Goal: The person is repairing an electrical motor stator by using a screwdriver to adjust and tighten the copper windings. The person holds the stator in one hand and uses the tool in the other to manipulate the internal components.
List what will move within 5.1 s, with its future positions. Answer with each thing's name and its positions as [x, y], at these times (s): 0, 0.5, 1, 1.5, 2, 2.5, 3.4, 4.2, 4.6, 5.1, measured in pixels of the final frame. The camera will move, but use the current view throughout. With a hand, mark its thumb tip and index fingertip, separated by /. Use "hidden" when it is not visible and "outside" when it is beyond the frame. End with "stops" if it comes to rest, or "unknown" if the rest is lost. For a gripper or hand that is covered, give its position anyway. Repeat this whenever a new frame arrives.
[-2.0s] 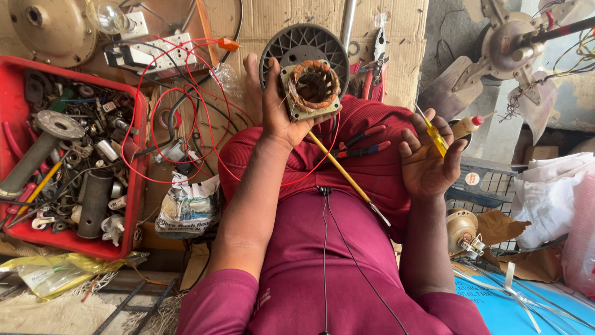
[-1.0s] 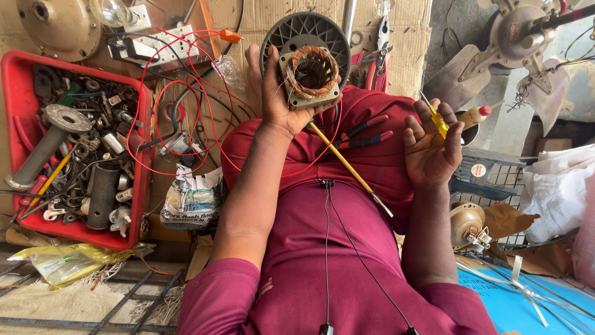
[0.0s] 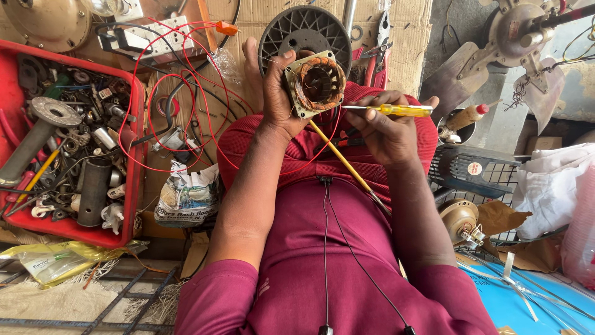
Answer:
motor stator with copper windings: [316, 84] [316, 85] [316, 84] [316, 85] [315, 83] [316, 83] [311, 76] [312, 71] [311, 70] [305, 64]
short yellow-handled screwdriver: [390, 110] [384, 113] [382, 116] [381, 116] [382, 115] [383, 115] [383, 104] [390, 104] [390, 105] [451, 122]
left hand: [286, 56]/[274, 36] [288, 58]/[271, 38] [287, 55]/[259, 37] [287, 57]/[276, 40] [287, 54]/[278, 34] [287, 55]/[290, 37] [281, 48]/[296, 37] [274, 44]/[280, 35] [270, 39]/[280, 30] [256, 40]/[288, 33]
right hand: [371, 112]/[378, 101] [360, 117]/[372, 104] [357, 118]/[370, 107] [356, 118]/[369, 109] [356, 117]/[368, 109] [356, 116]/[368, 107] [357, 101]/[370, 95] [368, 101]/[377, 94] [368, 102]/[376, 95] [434, 112]/[441, 104]

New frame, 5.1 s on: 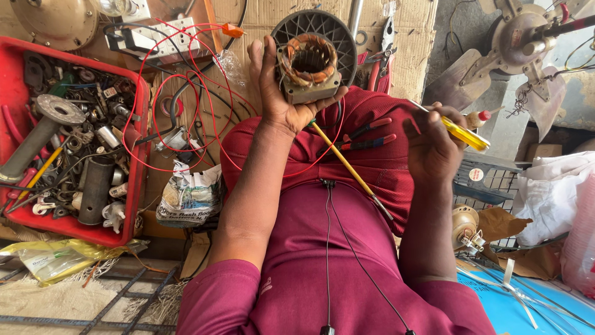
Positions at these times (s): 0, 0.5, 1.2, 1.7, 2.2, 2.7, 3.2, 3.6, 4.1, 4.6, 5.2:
motor stator with copper windings: [310, 67] [302, 60] [286, 55] [283, 57] [282, 57] [280, 57] [282, 56] [292, 57] [315, 65] [320, 55] [320, 47]
short yellow-handled screwdriver: [453, 128] [440, 135] [446, 134] [448, 134] [449, 135] [449, 135] [450, 134] [449, 132] [440, 133] [448, 133] [447, 134]
left hand: [262, 42]/[293, 36] [258, 38]/[289, 31] [249, 41]/[304, 36] [252, 43]/[305, 38] unknown
right hand: [437, 118]/[444, 110] [423, 121]/[430, 115] [428, 120]/[436, 114] [430, 121]/[436, 115] [431, 121]/[439, 115] [431, 121]/[438, 115] [431, 120]/[439, 114] [431, 117]/[440, 110] [423, 115]/[430, 107] [430, 115]/[437, 107] [429, 115]/[438, 108]

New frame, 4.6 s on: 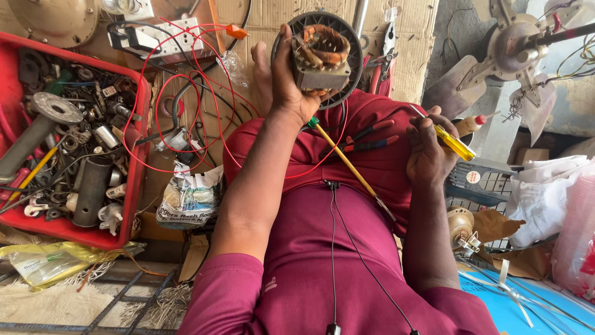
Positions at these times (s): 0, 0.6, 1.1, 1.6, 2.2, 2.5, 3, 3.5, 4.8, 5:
short yellow-handled screwdriver: [445, 136] [444, 137] [446, 136] [445, 134] [444, 128] [447, 127] [450, 125] [448, 118] [398, 69] [397, 64]
left hand: [281, 32]/[305, 26] [280, 24]/[304, 15] [278, 22]/[307, 17] [281, 27]/[307, 22] [282, 28]/[308, 22] [282, 28]/[308, 24] [268, 32]/[282, 29] [282, 28]/[284, 31] [288, 31]/[283, 39] [288, 34]/[285, 37]
right hand: [428, 118]/[435, 111] [428, 119]/[436, 112] [430, 118]/[438, 111] [430, 118]/[441, 106] [442, 124]/[450, 104] [448, 125]/[452, 102] [445, 128]/[460, 101] [443, 109]/[446, 94] [377, 70]/[385, 60] [375, 67]/[382, 57]

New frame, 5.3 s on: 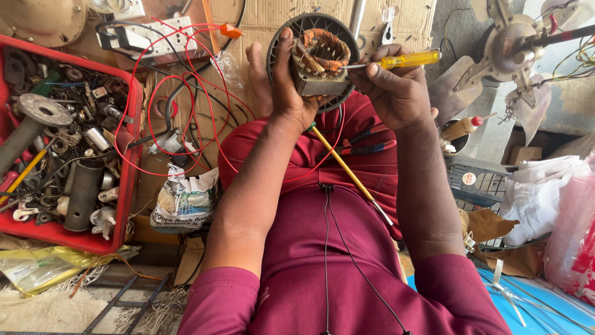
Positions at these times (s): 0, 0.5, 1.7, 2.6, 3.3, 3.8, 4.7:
motor stator with copper windings: [321, 62] [326, 61] [328, 53] [332, 58] [328, 61] stops
short yellow-handled screwdriver: [393, 61] [397, 59] [439, 106] [305, 167] [367, 140] [381, 124] [350, 110]
left hand: [285, 36]/[279, 40] [289, 33]/[302, 28] [292, 20]/[326, 16] [294, 29]/[329, 28] [291, 35]/[319, 30] [287, 37]/[295, 37] [290, 38]/[315, 37]
right hand: [372, 66]/[378, 52] [373, 63]/[375, 47] [480, 89]/[421, 94] [312, 184]/[302, 174] [377, 173]/[368, 142] [384, 152]/[381, 119] [359, 130]/[359, 102]

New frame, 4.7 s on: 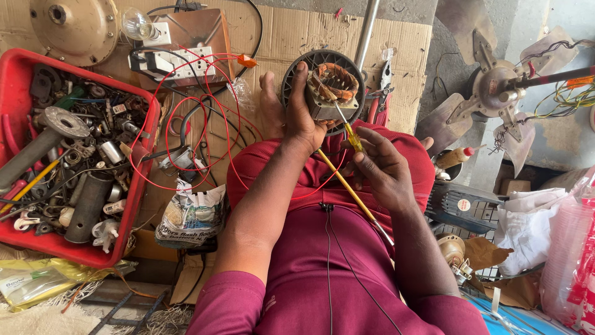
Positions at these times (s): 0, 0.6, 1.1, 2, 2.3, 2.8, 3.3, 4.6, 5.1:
motor stator with copper windings: [333, 92] [334, 92] [334, 92] [338, 91] [340, 89] [341, 84] stops
short yellow-handled screwdriver: [352, 136] [352, 131] [347, 127] [402, 132] [371, 119] [358, 115] [360, 112] [366, 73] [370, 75]
left hand: [299, 69]/[320, 69] [300, 69]/[317, 69] [300, 67]/[324, 68] [304, 66]/[330, 67] [304, 65]/[325, 61] [306, 61]/[321, 64] [307, 62]/[318, 65] [313, 55]/[335, 63] [313, 54]/[332, 65]
right hand: [361, 155]/[360, 129] [363, 145]/[358, 123] [356, 133]/[347, 120] [418, 126]/[385, 119] [369, 133]/[363, 117] [359, 125]/[354, 115] [362, 117]/[356, 121] [359, 87]/[358, 67] [358, 75]/[356, 71]

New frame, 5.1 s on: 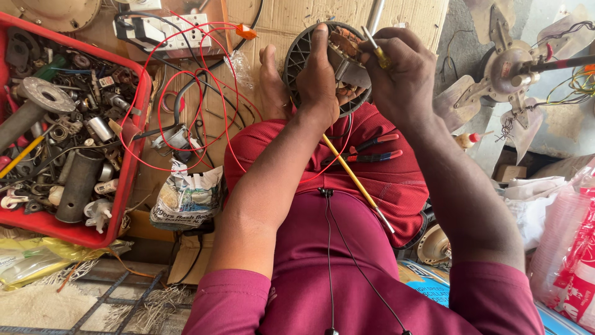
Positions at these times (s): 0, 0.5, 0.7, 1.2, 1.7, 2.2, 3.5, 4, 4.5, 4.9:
motor stator with copper windings: [350, 61] [347, 60] [348, 60] [354, 64] [345, 67] [340, 70] stops
short yellow-handled screwdriver: [379, 53] [381, 54] [384, 60] [399, 70] [402, 59] [415, 77] [394, 101] [388, 97] [392, 97] [386, 93]
left hand: [318, 27]/[337, 41] [318, 28]/[333, 40] [318, 28]/[342, 35] [333, 37]/[349, 72] [311, 41]/[330, 38] [306, 46]/[324, 44] [296, 51]/[268, 43] [297, 53]/[268, 49] [299, 53]/[268, 48] [298, 51]/[272, 46]
right hand: [366, 53]/[364, 48] [370, 49]/[369, 43] [372, 50]/[373, 44] [386, 65]/[385, 60] [374, 60]/[372, 56] [398, 72]/[410, 45] [401, 100]/[382, 85] [393, 94]/[376, 81] [398, 93]/[378, 82] [391, 90]/[373, 80]

